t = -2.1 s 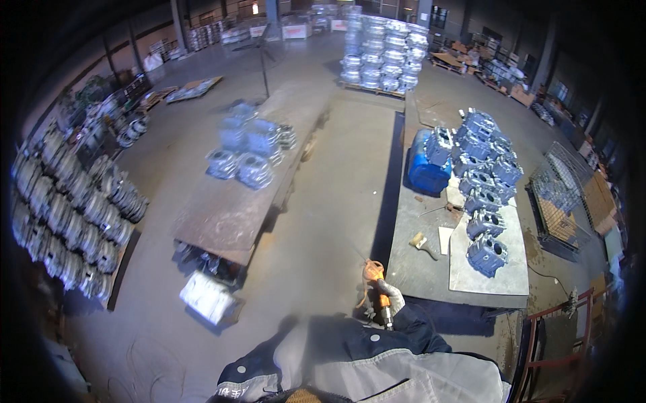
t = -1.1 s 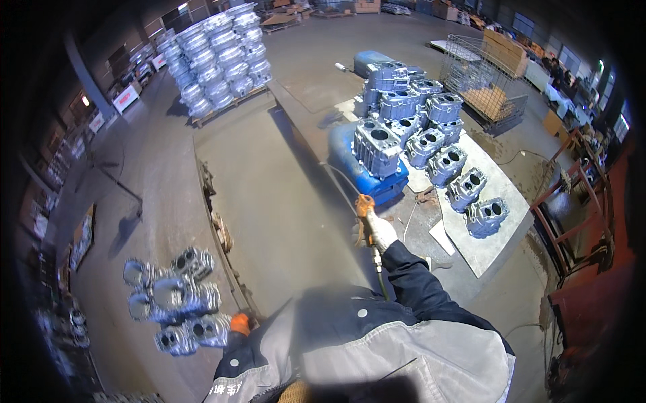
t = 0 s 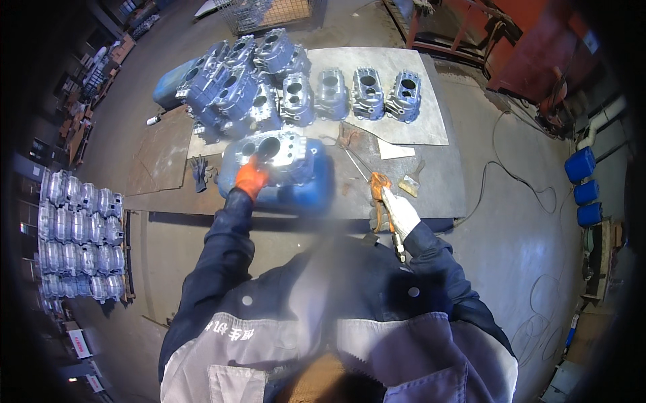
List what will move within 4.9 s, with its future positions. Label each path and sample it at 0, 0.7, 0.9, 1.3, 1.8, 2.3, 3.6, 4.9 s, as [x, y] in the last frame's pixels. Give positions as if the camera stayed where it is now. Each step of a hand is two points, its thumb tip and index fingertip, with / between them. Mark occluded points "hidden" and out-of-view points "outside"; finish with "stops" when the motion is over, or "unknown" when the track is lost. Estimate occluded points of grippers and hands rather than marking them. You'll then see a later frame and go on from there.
orange air blow gun: [382, 191] [394, 195] [389, 190] [385, 187] [386, 205] [388, 204] [381, 196] [386, 191]
left hand: [269, 166]/[262, 158] [277, 167]/[267, 159] [276, 167]/[266, 160] [275, 169]/[264, 159] [283, 161]/[271, 159] [287, 166]/[281, 163] [274, 193]/[265, 184] [270, 195]/[264, 185]
right hand: [382, 195]/[377, 206] [402, 188]/[387, 191] [400, 182]/[385, 185] [397, 180]/[380, 187] [393, 195]/[379, 198] [399, 196]/[382, 198] [388, 188]/[375, 191] [393, 182]/[379, 186]

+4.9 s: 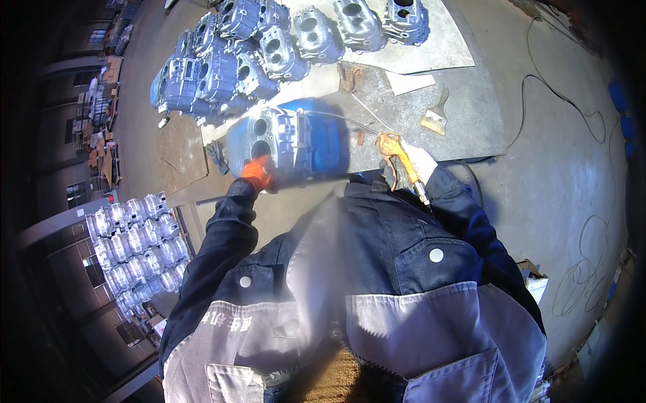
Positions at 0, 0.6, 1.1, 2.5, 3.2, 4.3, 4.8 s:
orange air blow gun: [394, 149] [395, 147] [394, 148] [398, 156] [400, 167] [396, 166] [395, 165]
left hand: [277, 172]/[269, 163] [280, 171]/[270, 165] [279, 172]/[269, 164] [280, 170]/[270, 165] [280, 170]/[270, 164] [281, 168]/[270, 162] [264, 178]/[265, 163]
right hand: [401, 137]/[385, 143] [400, 138]/[386, 142] [397, 137]/[382, 141] [403, 150]/[388, 151] [407, 158]/[389, 161] [401, 157]/[385, 160] [399, 156]/[384, 160]

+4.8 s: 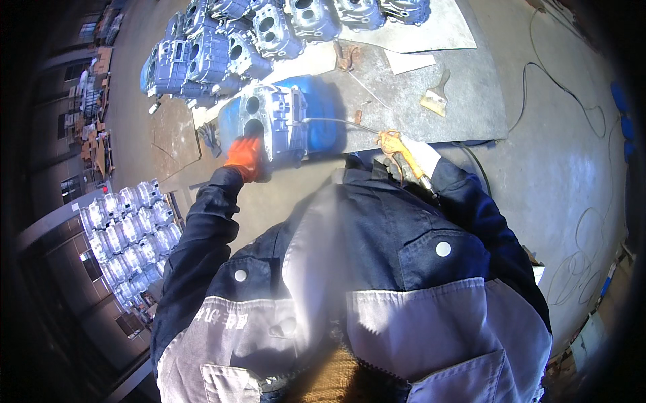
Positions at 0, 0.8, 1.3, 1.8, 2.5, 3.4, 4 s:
orange air blow gun: [395, 145] [394, 145] [402, 138] [382, 119] [353, 95] [385, 129] [380, 127]
aluminium housing casting: [271, 122] [270, 122] [265, 119] [258, 120] [240, 120] stops
left hand: [258, 159]/[258, 143] [256, 153]/[256, 144] [276, 123]/[263, 117] [269, 144]/[263, 129] [260, 130]/[262, 120] [262, 138]/[265, 130] [262, 139]/[266, 131]
right hand: [399, 136]/[383, 139] [401, 131]/[381, 133] [404, 130]/[402, 145] [392, 113]/[374, 114] [354, 87]/[340, 91] [391, 117]/[373, 120] [385, 119]/[368, 120]

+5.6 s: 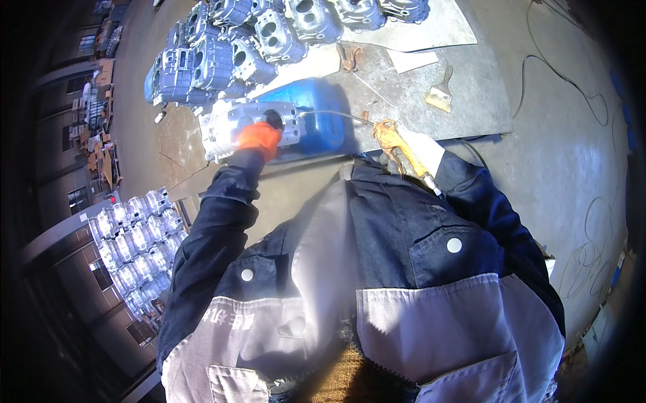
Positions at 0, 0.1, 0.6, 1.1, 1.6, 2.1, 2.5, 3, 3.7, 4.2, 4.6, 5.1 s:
orange air blow gun: [391, 138] [390, 139] [392, 135] [392, 143] [389, 144] [391, 146] [388, 145] [392, 152] [390, 136] [417, 120] [340, 142] [370, 108]
aluminium housing casting: [249, 129] [249, 129] [249, 129] [248, 130] [248, 130] [248, 130] [248, 130] [250, 129] [250, 129] [272, 124] stops
left hand: [275, 139]/[274, 137] [274, 141]/[273, 137] [271, 143]/[274, 135] [270, 145]/[274, 136] [270, 144]/[274, 137] [270, 143]/[274, 136] [271, 144]/[274, 135] [271, 144]/[275, 135] [271, 144]/[274, 138] [249, 123]/[249, 114] [247, 143]/[242, 132] [257, 141]/[247, 130]
right hand: [397, 126]/[377, 129] [397, 126]/[377, 128] [397, 126]/[378, 130] [400, 133]/[384, 140] [397, 131]/[380, 137] [399, 135]/[382, 140] [396, 132]/[377, 137] [399, 138]/[380, 146] [394, 125]/[381, 135] [430, 109]/[404, 112] [341, 138]/[350, 148] [369, 99]/[372, 117]

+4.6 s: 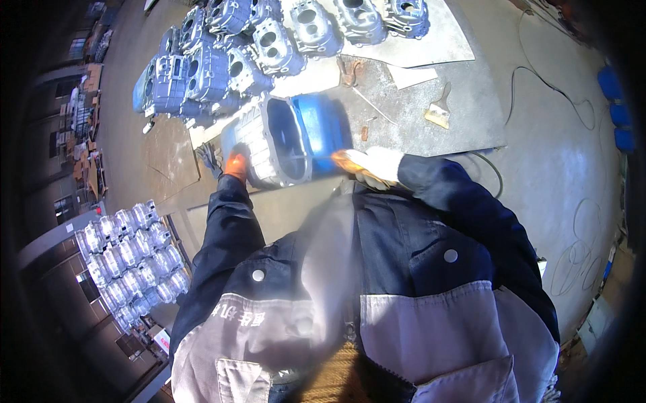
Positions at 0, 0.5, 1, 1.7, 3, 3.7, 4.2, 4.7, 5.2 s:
orange air blow gun: [349, 162] [378, 128] [398, 161] [404, 163] [352, 122] [316, 133] [382, 137] [360, 103] [292, 186]
aluminium housing casting: [273, 141] [273, 140] [273, 140] [272, 141] [248, 152] [244, 161] [246, 157] [252, 204] [342, 310]
left hand: [243, 159]/[238, 147] [258, 158]/[246, 146] [259, 155]/[247, 145] [258, 147]/[248, 143] [248, 162]/[234, 157] [242, 169]/[233, 166] [245, 161]/[248, 155] [244, 203]/[247, 194] [337, 312]/[341, 312]
right hand: [351, 159]/[357, 168] [380, 120]/[379, 136] [408, 148]/[392, 158] [399, 154]/[403, 171] [351, 108]/[347, 123] [312, 121]/[313, 134] [371, 116]/[368, 132] [347, 86]/[346, 107] [273, 190]/[292, 193]

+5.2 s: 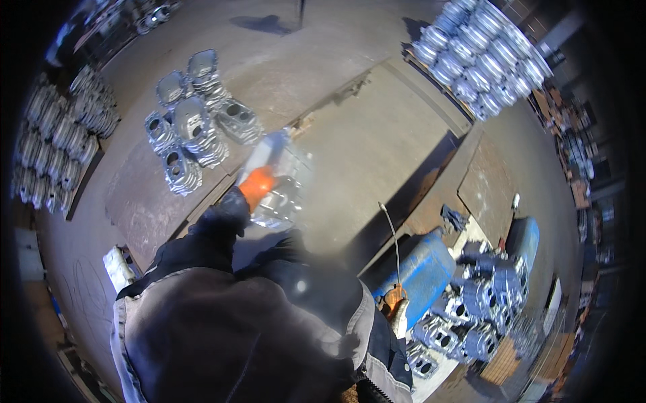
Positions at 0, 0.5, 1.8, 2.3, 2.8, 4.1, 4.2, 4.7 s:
orange air blow gun: [395, 300] [368, 218] [354, 313] [321, 341] [297, 305] [296, 312] [299, 324] [291, 346]
aluminium housing casting: [277, 181] [241, 126] hidden hidden hidden hidden hidden hidden
aluminium housing casting: [436, 333] [436, 333] [436, 333] [436, 333] [436, 333] [432, 378] [433, 376] [416, 316]
left hand: [281, 179]/[275, 176] [240, 118]/[237, 122] [364, 159]/[377, 151] [458, 278]/[471, 268] [418, 358]/[434, 363] [414, 364]/[416, 359] [417, 362]/[417, 360] [424, 299]/[424, 302]
right hand: [409, 295]/[391, 288] [378, 211]/[363, 216] [363, 324]/[365, 307] [314, 340]/[323, 331] [295, 304]/[304, 298] [293, 311]/[303, 305] [295, 324]/[306, 319] [295, 352]/[285, 338]

